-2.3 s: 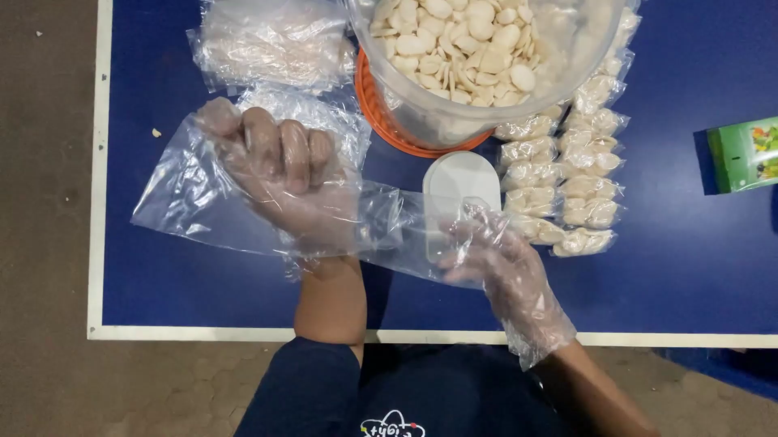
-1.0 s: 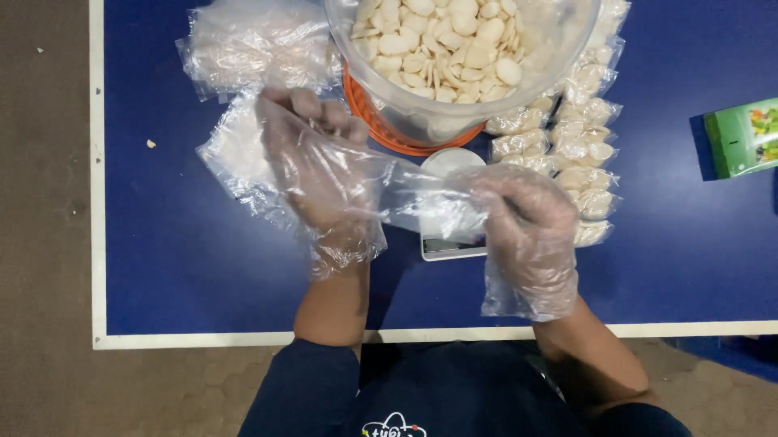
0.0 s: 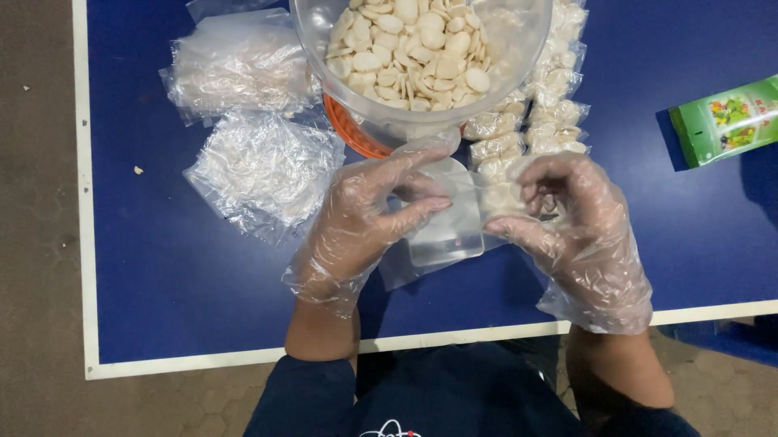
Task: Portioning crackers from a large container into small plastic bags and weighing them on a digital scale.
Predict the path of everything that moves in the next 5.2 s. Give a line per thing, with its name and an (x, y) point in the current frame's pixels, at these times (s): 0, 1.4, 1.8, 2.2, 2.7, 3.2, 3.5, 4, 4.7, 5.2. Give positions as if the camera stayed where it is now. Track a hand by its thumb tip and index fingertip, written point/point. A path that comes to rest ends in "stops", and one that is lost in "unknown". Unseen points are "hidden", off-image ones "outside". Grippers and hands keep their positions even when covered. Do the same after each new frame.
small clear plastic bag: (447, 225) (439, 256) (436, 276) (454, 282) (439, 285) (459, 281) (483, 249) (528, 222) (547, 227) (369, 173)
left hand: (448, 211)/(446, 148) (454, 199)/(451, 212) (469, 199)/(471, 204) (451, 171)/(455, 208) (480, 186)/(488, 217) (486, 229)/(478, 218) (504, 299)/(528, 186) (514, 268)/(536, 211) (552, 281)/(566, 232) (389, 155)/(378, 154)
right hand: (486, 229)/(521, 182) (493, 216)/(497, 207) (488, 212)/(486, 207) (511, 212)/(505, 236) (514, 265)/(502, 293) (489, 305)/(449, 295) (517, 283)/(471, 264) (694, 222)/(632, 204) (579, 195)/(551, 194) (524, 110)/(512, 99)

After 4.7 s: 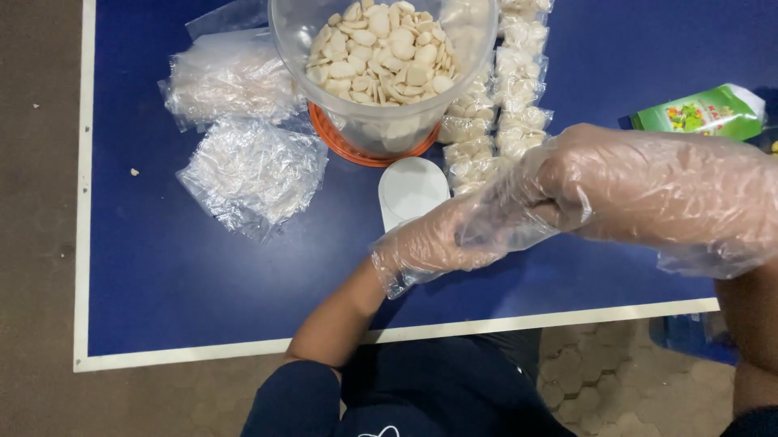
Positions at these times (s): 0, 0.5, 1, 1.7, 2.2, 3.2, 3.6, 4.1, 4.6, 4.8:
small clear plastic bag: (504, 216) (341, 169) (344, 158) (355, 161) (362, 157) (371, 172) (362, 165) (363, 164) (365, 162) (373, 169)
left hand: (502, 260)/(513, 215) (360, 152)/(349, 151) (358, 141)/(351, 139) (368, 153)/(345, 134) (366, 156)/(341, 141) (377, 174)/(354, 151) (377, 175)/(347, 144) (387, 181)/(355, 142) (374, 183)/(355, 141) (388, 169)/(353, 147)
right hand: (538, 190)/(514, 190) (456, 99)/(448, 90) (418, 95)/(374, 48) (388, 41)/(376, 22) (373, 16)/(377, 10) (364, 47)/(366, 45) (394, 112)/(354, 72) (392, 64)/(372, 49) outside (409, 120)/(375, 122)

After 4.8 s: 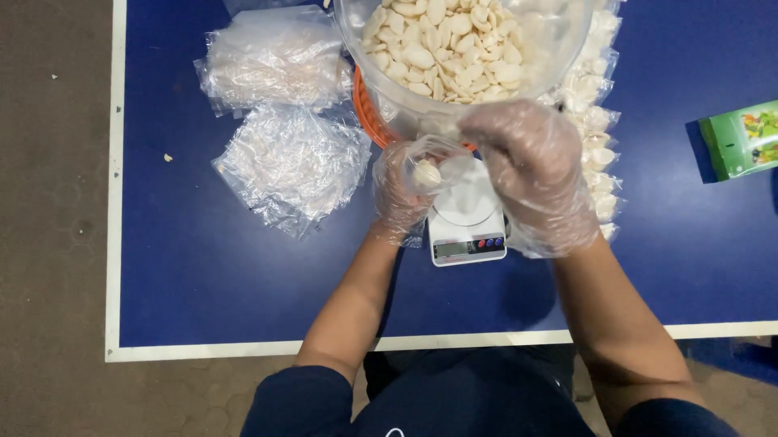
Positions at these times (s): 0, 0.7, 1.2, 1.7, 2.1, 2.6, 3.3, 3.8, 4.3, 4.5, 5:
small clear plastic bag: (429, 170) (432, 173) (432, 171) (428, 168) (424, 163) (426, 161) (425, 162) (428, 161) (434, 169) (444, 177) (438, 179)
left hand: (445, 170)/(410, 146) (453, 184)/(421, 149) (449, 188)/(415, 150) (446, 175)/(409, 147) (444, 176)/(406, 142) (430, 159)/(408, 142) (442, 177)/(406, 143) (443, 172)/(411, 147) (444, 178)/(417, 146) (454, 193)/(412, 157) (450, 191)/(418, 158)
right hand: (500, 125)/(465, 127) (454, 148)/(462, 151) (472, 187)/(434, 143) (468, 90)/(450, 57) (477, 109)/(440, 66) (480, 69)/(439, 48) (440, 41)/(452, 53) (460, 129)/(473, 132) (487, 133)/(473, 131) (490, 102)/(452, 130) (444, 160)/(405, 153)

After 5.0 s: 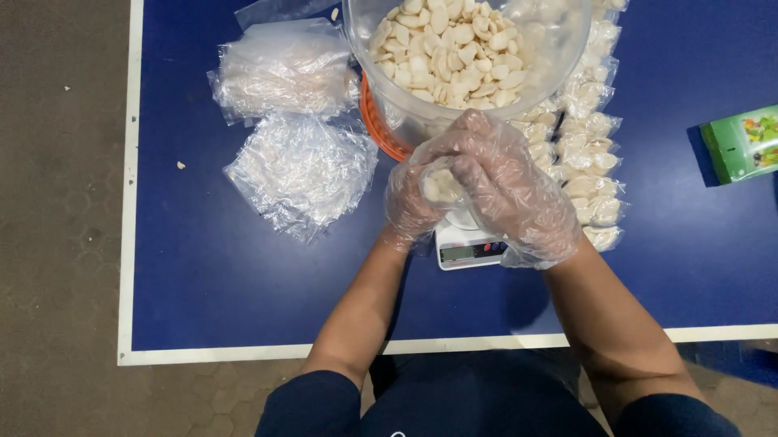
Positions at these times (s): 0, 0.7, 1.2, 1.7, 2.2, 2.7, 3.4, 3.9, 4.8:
small clear plastic bag: (445, 183) (436, 174) (435, 172) (433, 171) (433, 168) (444, 168) stops
left hand: (456, 195)/(425, 163) (449, 188)/(414, 152) (456, 187)/(414, 148) (444, 180)/(414, 148) (448, 178)/(407, 152) (445, 176)/(430, 156) (448, 175)/(433, 156) (442, 174)/(433, 155) (452, 191)/(428, 155)
right hand: (454, 162)/(415, 156) (468, 113)/(453, 49) (483, 92)/(462, 90) (461, 61)/(442, 61) (447, 91)/(450, 74) (503, 35)/(499, 45) (471, 146)/(457, 139) (476, 147)/(458, 135) (496, 164)/(478, 145)

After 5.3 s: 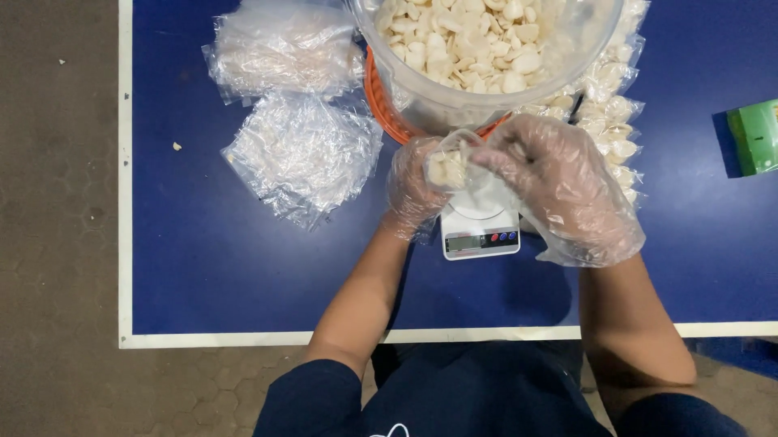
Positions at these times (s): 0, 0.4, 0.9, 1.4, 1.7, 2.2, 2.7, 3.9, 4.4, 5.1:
left hand: (463, 181)/(438, 144) (466, 182)/(443, 144) (465, 179)/(440, 139) (462, 174)/(436, 140) (467, 176)/(433, 137) (459, 174)/(426, 138) (463, 178)/(442, 152) (474, 182)/(451, 147) (474, 182)/(448, 146) (457, 161)/(449, 150)
right hand: (478, 154)/(484, 157) (482, 155)/(490, 108) (477, 114)/(432, 30) (472, 95)/(453, 62) (457, 44)/(461, 51) (460, 7)/(472, 21) (502, 137)/(495, 132) (463, 105)/(421, 50) (458, 68)/(447, 65) outside

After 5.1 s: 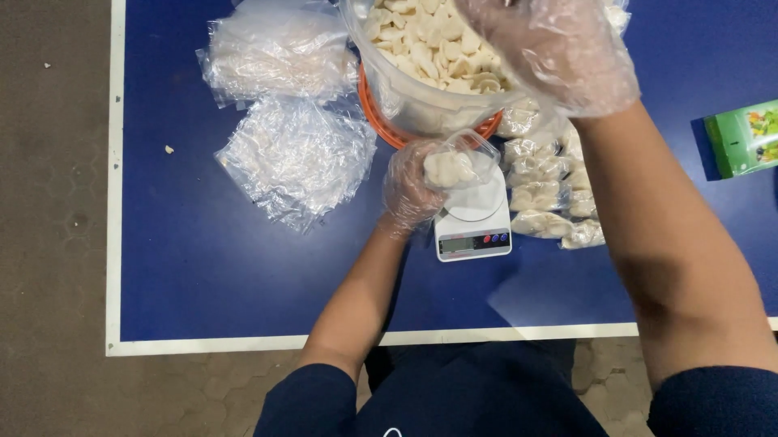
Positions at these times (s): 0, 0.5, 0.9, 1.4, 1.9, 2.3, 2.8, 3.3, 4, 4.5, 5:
small clear plastic bag: (455, 165) (450, 164) (449, 161) (445, 162) (465, 180) (451, 163) (450, 160) (448, 159) (448, 157) (449, 156) (453, 171)
single pale oval cracker: hidden hidden (294, 234) (298, 251) (301, 260) hidden hidden hidden hidden hidden hidden
left hand: (447, 163)/(440, 153) (447, 171)/(435, 152) (442, 167)/(432, 144) (446, 168)/(432, 148) (463, 182)/(452, 157) (447, 168)/(434, 151) (457, 181)/(430, 145) (448, 177)/(424, 141) (446, 175)/(421, 141) (449, 179)/(423, 142) (454, 188)/(434, 152)
right hand: (438, 2)/outside (483, 155)/(472, 142) (408, 219)/(410, 212) (306, 266)/(274, 255) (329, 267)/(311, 261) (480, 160)/(486, 140) (470, 88)/(452, 28) (461, 62)/(449, 59) (462, 9)/(464, 28) (506, 14)/(502, 33) (508, 128)/(487, 97)

